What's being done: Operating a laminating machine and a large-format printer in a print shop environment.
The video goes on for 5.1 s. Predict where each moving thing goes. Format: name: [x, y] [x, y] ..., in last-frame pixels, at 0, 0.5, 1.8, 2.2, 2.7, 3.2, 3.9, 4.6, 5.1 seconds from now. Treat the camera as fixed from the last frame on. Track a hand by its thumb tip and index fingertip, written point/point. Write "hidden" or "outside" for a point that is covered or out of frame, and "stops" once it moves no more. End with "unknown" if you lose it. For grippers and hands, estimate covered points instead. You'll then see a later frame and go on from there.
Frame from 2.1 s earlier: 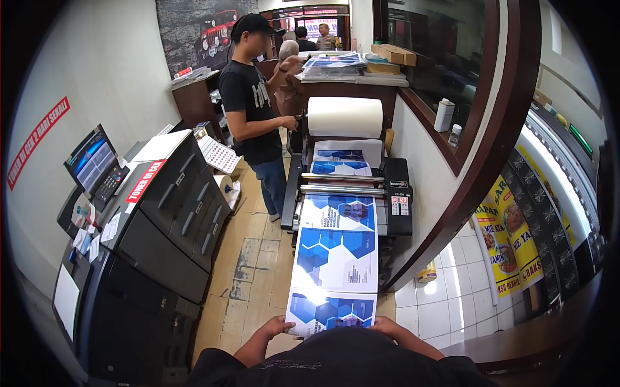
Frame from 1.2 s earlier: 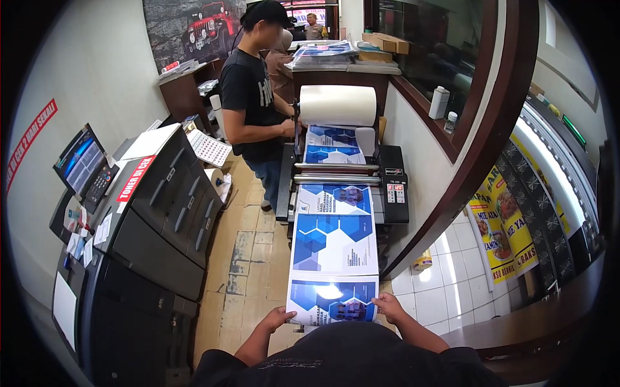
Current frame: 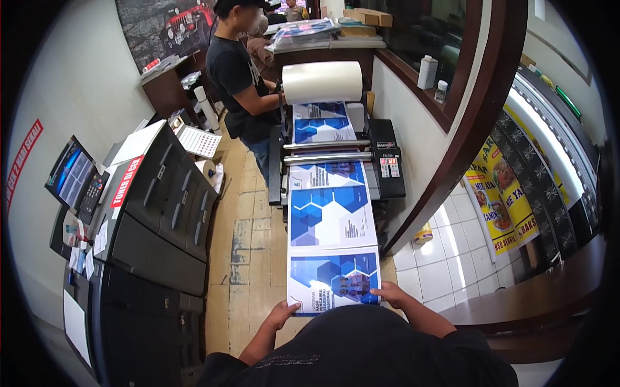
laminated strip of blue-and-white printed covers: [331, 232] [329, 231] [322, 234] [326, 243] [331, 250] [325, 245] [330, 247] [327, 254] [328, 255]
left hand: [299, 306]/[300, 303] [296, 305]/[299, 304] [295, 305]/[296, 301] [303, 303]/[303, 300] [304, 305]/[302, 300] [305, 307]/[300, 301] [302, 325]/[304, 322] [288, 309]/[294, 310] [292, 317]/[296, 315]
right hand: [370, 291]/[367, 289] [368, 291]/[365, 289] [368, 287]/[364, 287] [377, 279]/[376, 283] [373, 275]/[373, 278] [346, 295]/[347, 297] [378, 291]/[377, 287] [375, 297]/[376, 303] [369, 312]/[370, 307]

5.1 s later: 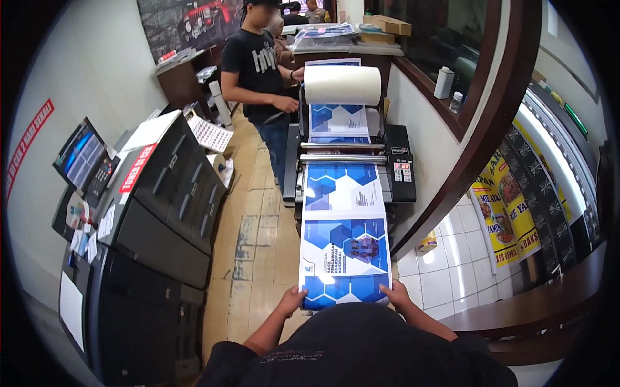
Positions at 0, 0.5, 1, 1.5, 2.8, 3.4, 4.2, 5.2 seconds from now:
laminated strip of blue-and-white printed covers: [344, 230] [342, 231] [343, 231] [340, 233] [338, 238] stops
left hand: [306, 291]/[309, 290] [303, 292]/[306, 293] [308, 305]/[309, 304] [304, 305]/[307, 305] [300, 300]/[302, 301] [299, 297]/[301, 298] [299, 298]/[302, 296] [296, 304]/[298, 304]
right hand: [381, 286]/[381, 283] [377, 287]/[377, 285] [381, 282]/[380, 280] [379, 284]/[376, 282] [376, 287]/[374, 287] [376, 284]/[373, 285] [375, 283]/[372, 282] [372, 295]/[369, 291]

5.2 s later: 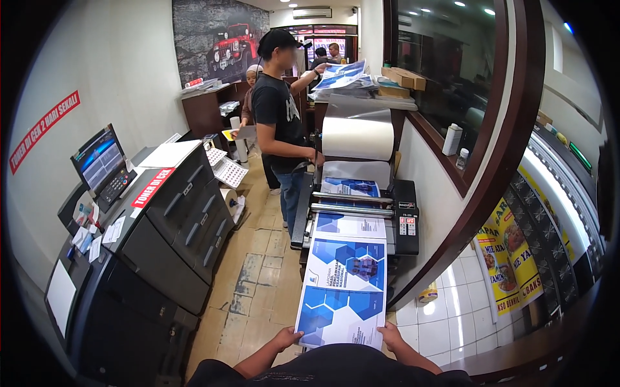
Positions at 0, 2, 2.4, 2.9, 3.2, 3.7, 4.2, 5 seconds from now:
laminated strip of blue-and-white printed covers: [346, 275] [345, 283] [341, 281] [340, 280] [341, 280] [341, 283] [342, 285] [341, 289]
left hand: [304, 333]/[304, 333] [294, 337]/[295, 337] [295, 335]/[297, 335] [295, 332]/[298, 333] [295, 330]/[298, 331] [298, 337]/[300, 333] [295, 338]/[296, 336] [289, 344]/[286, 346]
right hand: [378, 328]/[375, 324] [372, 340]/[370, 339] [372, 339]/[371, 337] [374, 336]/[373, 334] [374, 334]/[373, 333] [367, 341]/[367, 336] stops

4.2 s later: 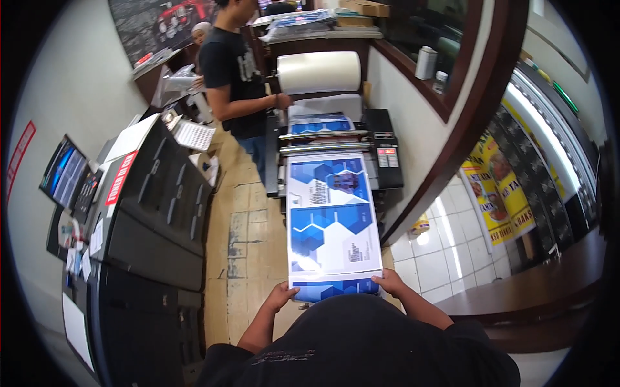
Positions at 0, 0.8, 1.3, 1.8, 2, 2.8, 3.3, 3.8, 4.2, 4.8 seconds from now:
left hand: [298, 289]/[299, 287] [294, 297]/[292, 300] [294, 296]/[293, 299] [294, 293]/[292, 297] [294, 295]/[293, 297] [297, 303]/[299, 303] stops
right hand: [372, 278]/[370, 274] [371, 277]/[368, 274] [371, 275]/[369, 271] [372, 280]/[373, 280] [372, 282]/[373, 282] [374, 288]/[370, 284] stops

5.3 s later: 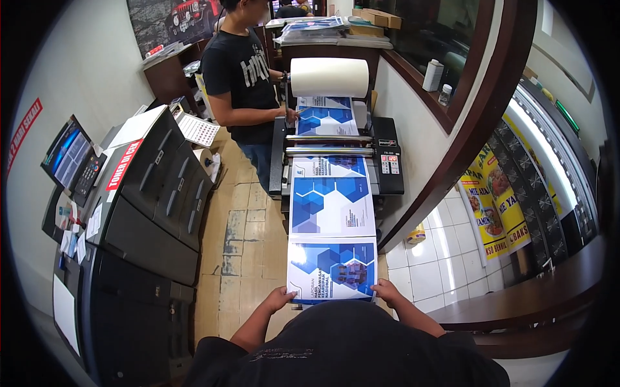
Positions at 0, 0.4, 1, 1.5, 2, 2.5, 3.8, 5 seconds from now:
laminated strip of blue-and-white printed covers: [331, 224] [332, 226] [333, 227] [333, 226] [333, 229] [333, 230] [333, 234] [332, 240]
left hand: [296, 293]/[296, 293] [296, 300]/[296, 298] [295, 298]/[295, 297] [295, 299]/[296, 297] [295, 303]/[295, 301] [296, 304]/[296, 303] [296, 305]/[297, 306] [295, 310]/[295, 310]
right hand: [371, 287]/[370, 287] [371, 290]/[370, 290] [370, 290]/[368, 289] [371, 288]/[369, 287] [371, 290]/[369, 290] [371, 293]/[369, 292] [370, 296]/[369, 296] [369, 302]/[369, 301]

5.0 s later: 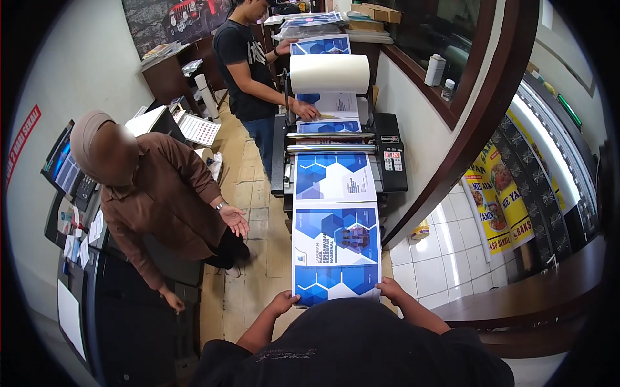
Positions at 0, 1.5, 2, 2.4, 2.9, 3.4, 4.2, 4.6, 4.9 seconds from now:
left hand: [300, 297]/[300, 298] [354, 273]/[342, 264] [329, 339]/[319, 338] [333, 317]/[324, 319] [365, 295]/[356, 293] [352, 314]/[343, 312] [346, 327]/[340, 328] [302, 298]/[290, 295] [303, 265]/[293, 264]
right hand: [375, 286]/[375, 285] [454, 290]/[454, 289] [440, 276]/[440, 275] [444, 263]/[445, 263] [456, 244]/[457, 245] [440, 257]/[440, 258] [372, 245]/[370, 241] [377, 245]/[371, 247] [380, 240]/[372, 243]

